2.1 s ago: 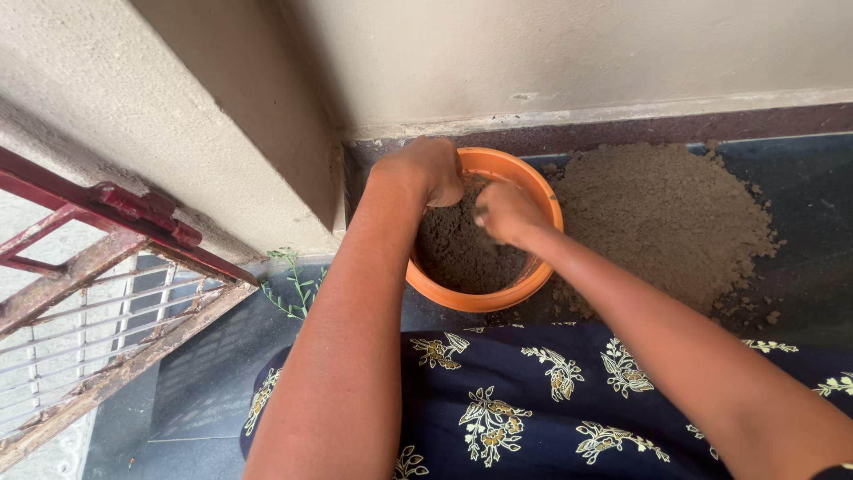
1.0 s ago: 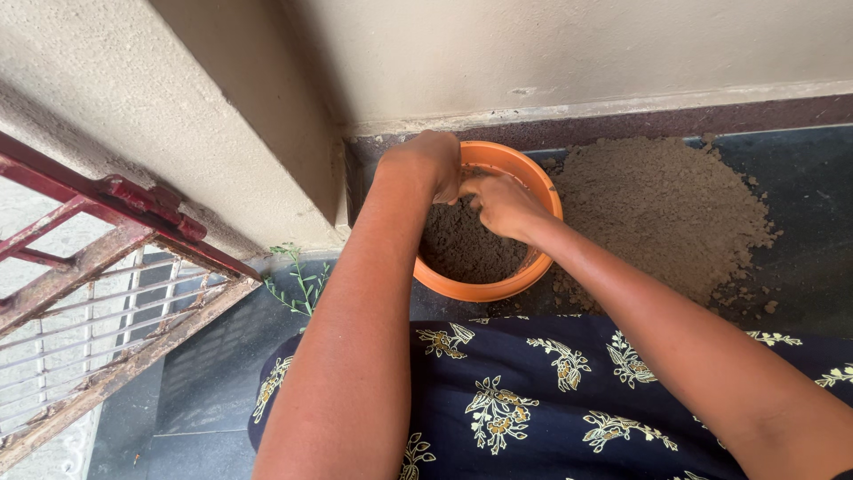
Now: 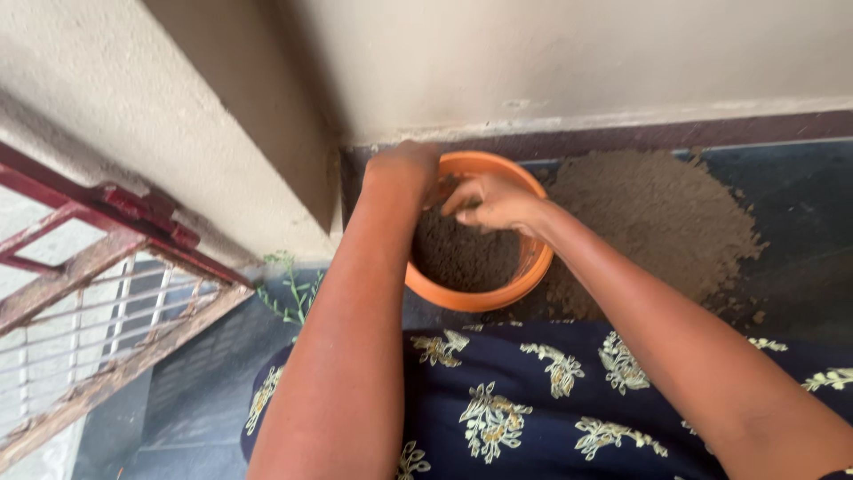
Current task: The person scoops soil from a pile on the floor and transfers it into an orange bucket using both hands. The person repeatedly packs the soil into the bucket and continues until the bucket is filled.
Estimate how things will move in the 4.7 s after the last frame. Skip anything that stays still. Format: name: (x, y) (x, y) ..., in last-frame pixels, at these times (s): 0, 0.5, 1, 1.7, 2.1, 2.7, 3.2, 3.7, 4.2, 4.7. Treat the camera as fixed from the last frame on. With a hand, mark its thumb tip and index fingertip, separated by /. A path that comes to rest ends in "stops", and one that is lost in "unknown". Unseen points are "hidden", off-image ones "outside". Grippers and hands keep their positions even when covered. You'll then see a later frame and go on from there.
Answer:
left hand: (439, 195)/(430, 170) (406, 190)/(413, 172) (412, 195)/(419, 179) (429, 187)/(438, 180) (461, 164)/(475, 164) (524, 199)/(522, 193) (546, 209)/(536, 200) (543, 211)/(537, 202) (555, 214)/(551, 207) (552, 218)/(550, 212)
right hand: (459, 220)/(448, 214) (481, 241)/(456, 215) (495, 258)/(445, 230) (558, 146)/(558, 145) (687, 247)/(709, 251) (597, 241)/(657, 224) (573, 273)/(596, 227) (669, 211)/(668, 215) (691, 205)/(682, 194) (667, 198)/(671, 182)

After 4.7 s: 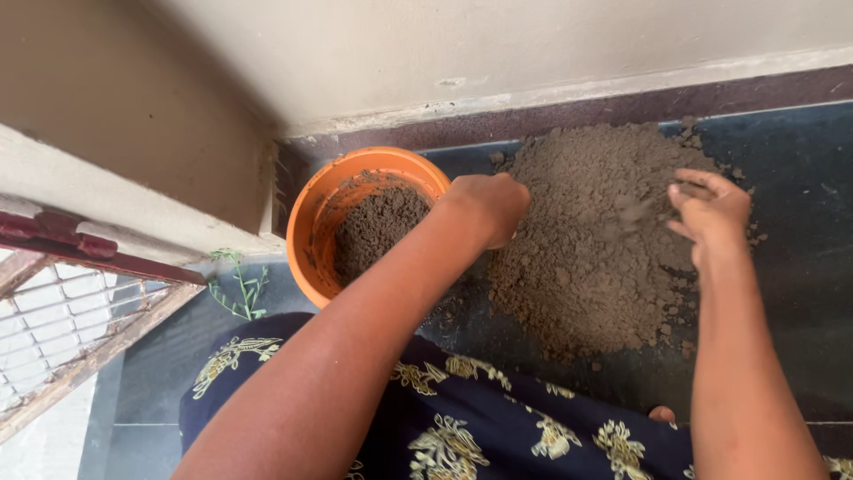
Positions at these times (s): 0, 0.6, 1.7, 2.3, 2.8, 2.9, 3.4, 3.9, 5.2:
handful of brown soil: hidden hidden hidden hidden (598, 210) (596, 215) (672, 220) (678, 200) (369, 211)
left hand: (498, 228)/(501, 218) (514, 224)/(523, 212) (542, 258)/(537, 240) (556, 200)/(523, 175) (580, 211)/(567, 209) (574, 206)/(554, 209) (662, 160)/(653, 175) (402, 93)/(395, 99) (375, 199)/(376, 180)
right hand: (662, 194)/(674, 172) (598, 243)/(586, 220) (678, 182)/(693, 176) (669, 202)/(695, 179) (609, 217)/(613, 201) (614, 210)/(607, 196) (686, 194)/(656, 168) (711, 182)/(664, 149) (381, 217)/(408, 184)

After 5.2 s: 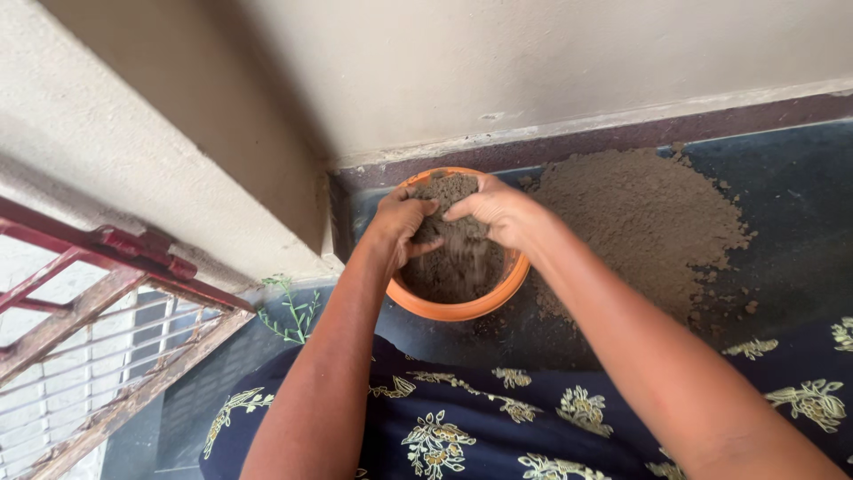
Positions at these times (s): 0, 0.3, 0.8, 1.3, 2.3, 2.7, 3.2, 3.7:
handful of brown soil: (446, 203) (441, 192) (430, 200) (436, 212) (442, 262) stops
left hand: (436, 202)/(431, 189) (427, 209)/(425, 197) (426, 202)/(424, 197) (422, 215)/(426, 201) (416, 207)/(417, 203) (407, 212)/(420, 194) (434, 224)/(407, 205) (419, 204)/(433, 199)
right hand: (441, 216)/(455, 193) (443, 213)/(450, 198) (448, 211)/(446, 202) (459, 205)/(447, 199) (447, 203)/(462, 198) (429, 228)/(429, 201) (472, 252)/(451, 245) (461, 195)/(452, 195)

